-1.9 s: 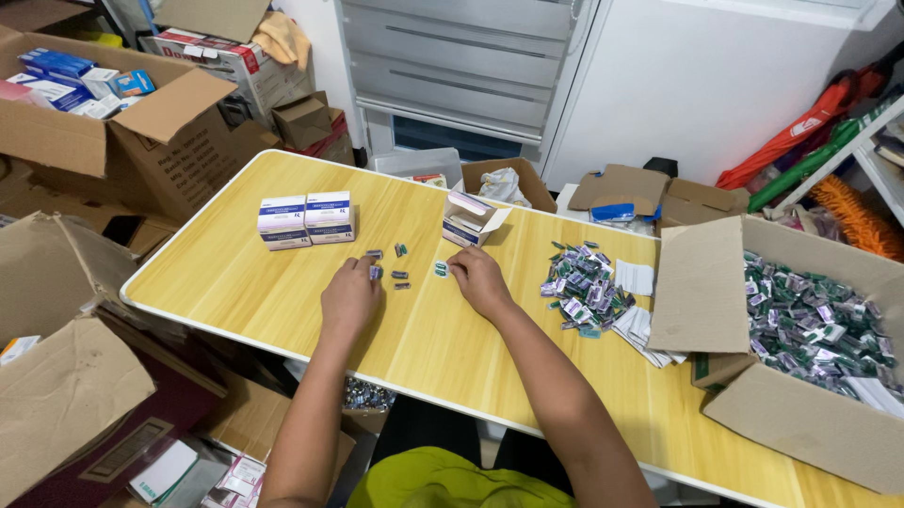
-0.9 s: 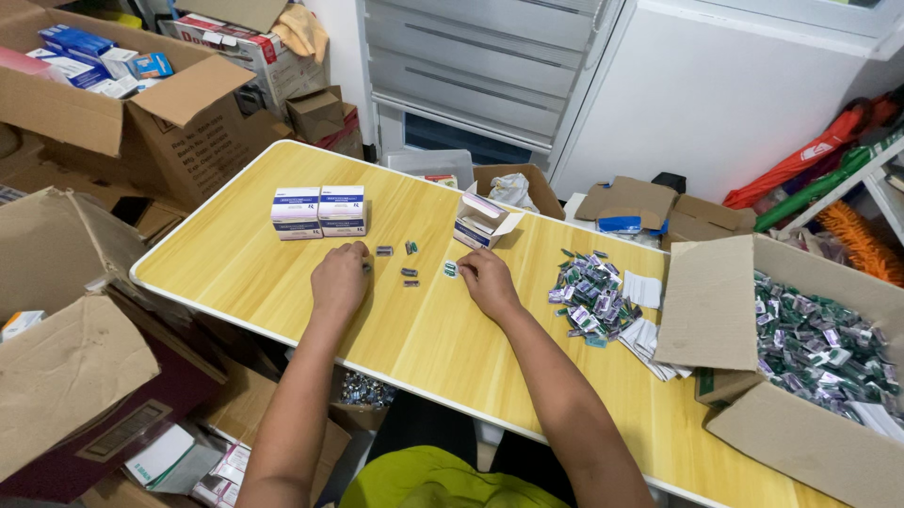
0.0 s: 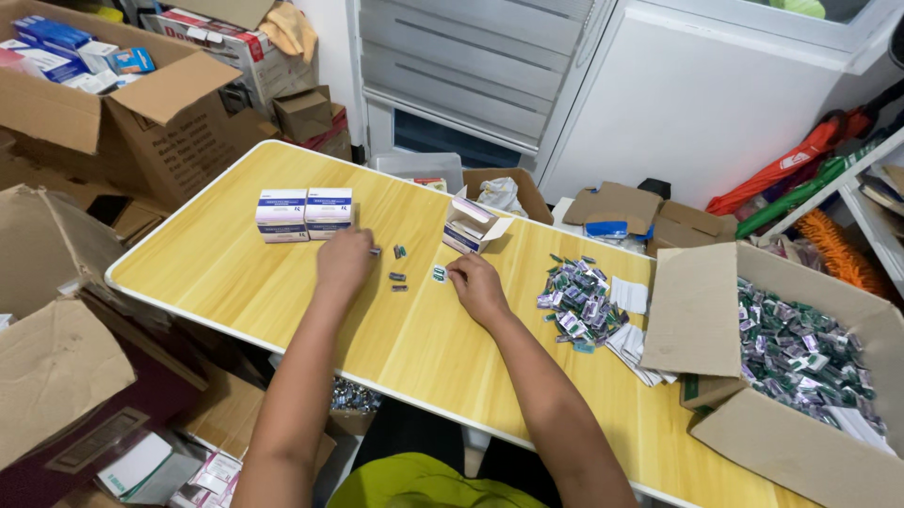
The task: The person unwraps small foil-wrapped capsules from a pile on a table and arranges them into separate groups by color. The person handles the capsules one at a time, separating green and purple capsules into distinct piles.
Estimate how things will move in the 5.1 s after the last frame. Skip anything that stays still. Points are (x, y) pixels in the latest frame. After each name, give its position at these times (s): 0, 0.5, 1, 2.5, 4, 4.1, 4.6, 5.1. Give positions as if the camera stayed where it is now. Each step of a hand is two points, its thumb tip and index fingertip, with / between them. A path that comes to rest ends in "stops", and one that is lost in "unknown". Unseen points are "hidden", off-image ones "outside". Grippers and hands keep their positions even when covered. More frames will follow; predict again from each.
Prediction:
left hand: (363, 251)/(363, 249) (348, 268)/(350, 261) (366, 252)/(364, 249) (368, 264)/(369, 264) (451, 290)/(449, 276) (501, 306)/(501, 294) (516, 320)/(513, 311) (485, 305)/(487, 298)
right hand: (450, 274)/(449, 270) (451, 274)/(450, 270) (450, 274)/(449, 270) (454, 272)/(450, 269) (574, 290)/(572, 282) (579, 300)/(576, 294) (574, 315)/(571, 311) (568, 299)/(558, 290)

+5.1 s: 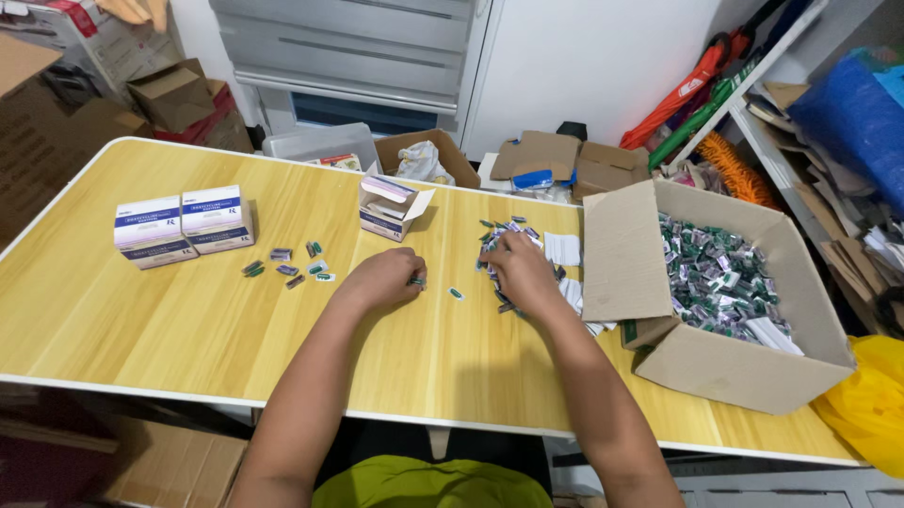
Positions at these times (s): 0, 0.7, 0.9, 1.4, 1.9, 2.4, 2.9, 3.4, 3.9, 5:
green capsule in white foil: hidden (454, 293) (438, 301) (424, 308) stops
purple foil-wrapped capsule: hidden hidden hidden hidden hidden hidden hidden hidden (451, 294) (424, 299)
green capsule in purple foil: hidden hidden hidden hidden hidden hidden hidden hidden (452, 286) (433, 291)
left hand: (414, 289)/(415, 281) (414, 291)/(418, 281) (414, 295)/(417, 282) (420, 273)/(424, 265) (424, 274)/(426, 266) (428, 274)/(429, 269) (418, 268)/(420, 261) (408, 284)/(414, 281) stops
right hand: (496, 267)/(484, 259) (448, 301)/(448, 286) (441, 304)/(441, 288) (492, 256)/(479, 246) (490, 245)/(486, 243) (482, 270)/(473, 266) (472, 278)/(468, 274) (461, 296)/(456, 294) (465, 282)/(458, 277) (475, 276)/(471, 268)

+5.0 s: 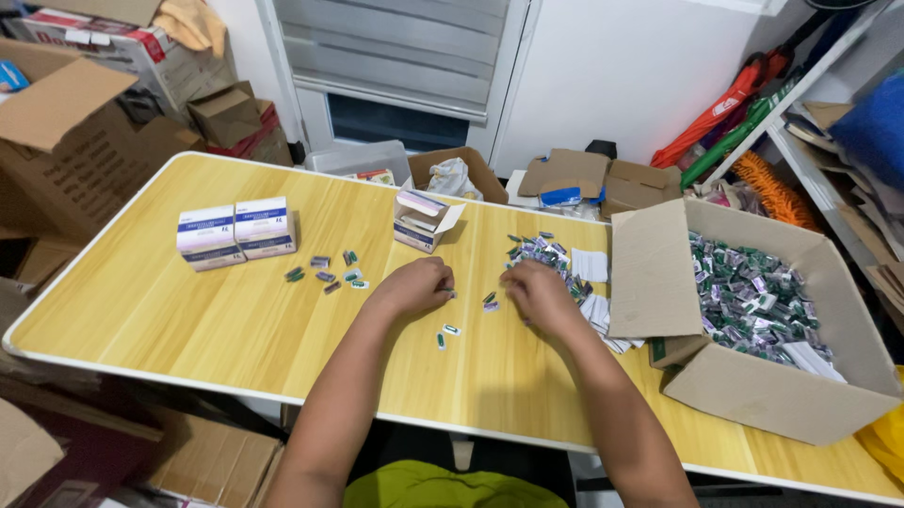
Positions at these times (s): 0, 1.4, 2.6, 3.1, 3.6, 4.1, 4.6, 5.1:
purple foil-wrapped capsule: (490, 306) (490, 306) (463, 292) (449, 293) (438, 304) stops
green capsule in purple foil: (489, 298) (489, 298) (472, 297) (465, 295) (461, 292) (463, 298) stops
right hand: (509, 288)/(506, 280) (511, 322)/(510, 308) (477, 298)/(478, 294) (456, 354)/(460, 320) (467, 318)/(466, 307) (470, 300)/(469, 296) (470, 297)/(469, 290) (538, 285)/(525, 277)

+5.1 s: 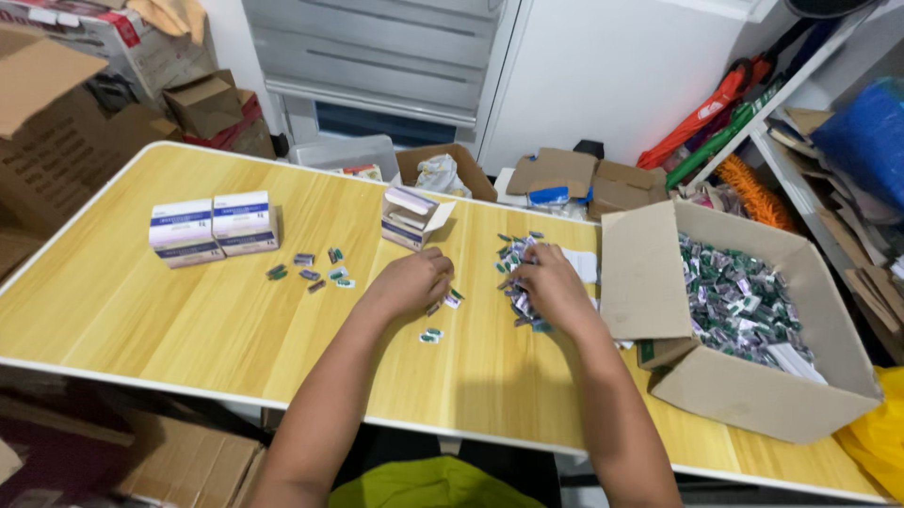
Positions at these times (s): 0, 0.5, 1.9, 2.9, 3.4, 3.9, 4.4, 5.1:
green capsule in white foil: (428, 339) (428, 339) (428, 339) (428, 339) (428, 339) (428, 339) (427, 341) (454, 364)
green capsule in purple foil: (452, 301) (452, 301) (452, 301) (443, 296) (433, 303) stops
purple and white foil-wrapped capsule: hidden hidden (447, 340) (447, 340) (447, 340) (456, 323) (453, 319) (448, 312)
left hand: (447, 281)/(445, 277) (445, 279)/(442, 274) (427, 278)/(422, 281) (436, 289)/(442, 284) (424, 266)/(429, 258) (422, 263)/(424, 254) (420, 265)/(419, 261) (419, 273)/(413, 271)
right hand: (527, 285)/(514, 276) (496, 277)/(495, 278) (475, 298)/(474, 297) (481, 314)/(483, 306) (457, 288)/(458, 280) (450, 328)/(453, 320) (429, 344)/(429, 337) (446, 318)/(449, 308)

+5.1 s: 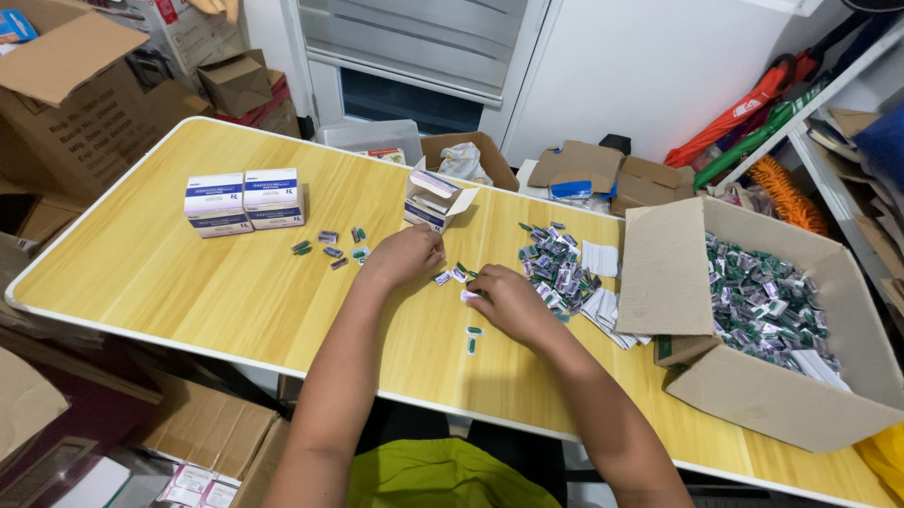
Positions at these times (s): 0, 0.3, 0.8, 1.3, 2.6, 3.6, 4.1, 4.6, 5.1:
purple and white foil-wrapped capsule: (468, 296) (476, 327) (476, 327) (476, 327) hidden hidden hidden hidden hidden
left hand: (441, 257)/(434, 254) (442, 256)/(436, 253) (442, 257)/(436, 254) (439, 266)/(437, 266) (316, 290)/(312, 288) (337, 271)/(312, 249) (366, 240)/(360, 230) (499, 266)/(498, 259) (488, 264)/(498, 252)
right hand: (466, 302)/(469, 292) (480, 301)/(482, 297) (473, 299)/(474, 294) (490, 281)/(488, 275) (500, 285)/(500, 279) (499, 286)/(500, 280) (527, 264)/(522, 257) (538, 269)/(533, 256) (524, 265)/(518, 262)

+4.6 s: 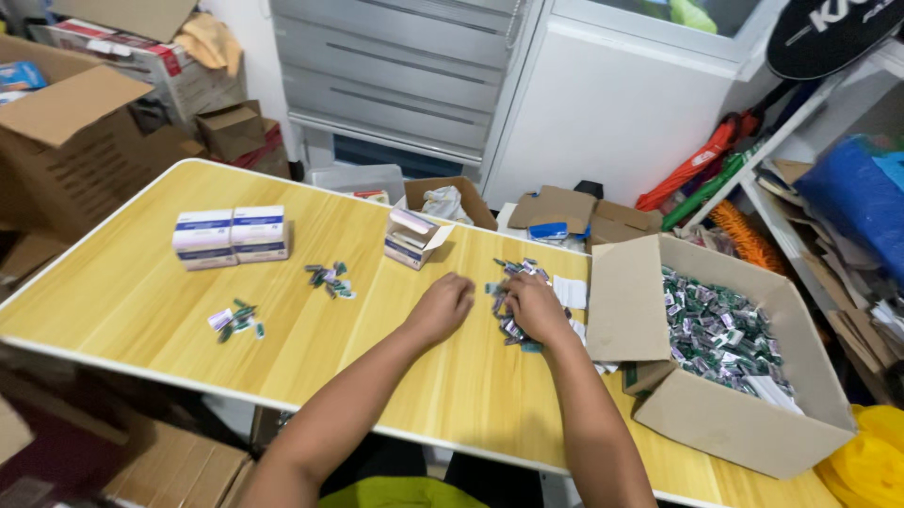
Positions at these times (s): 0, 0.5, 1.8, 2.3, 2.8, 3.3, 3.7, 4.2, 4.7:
purple foil-wrapped capsule: hidden (421, 318) (421, 318) (421, 318) (421, 318) (388, 339) (441, 317) (445, 311) (444, 310)
green capsule in silver foil: hidden (470, 292) (436, 314) stops
left hand: (471, 297)/(470, 290) (460, 295)/(470, 283) (415, 325)/(412, 313) (436, 327)/(437, 313) (428, 290)/(432, 284) (417, 291)/(423, 288) (418, 319)/(423, 302) (426, 329)/(426, 325) (401, 329)/(415, 311)
right hand: (509, 300)/(504, 288) (495, 295)/(489, 293) (457, 302)/(457, 296) (472, 326)/(471, 315) (490, 265)/(489, 264) (438, 370)/(446, 340) (464, 334)/(461, 324) stops

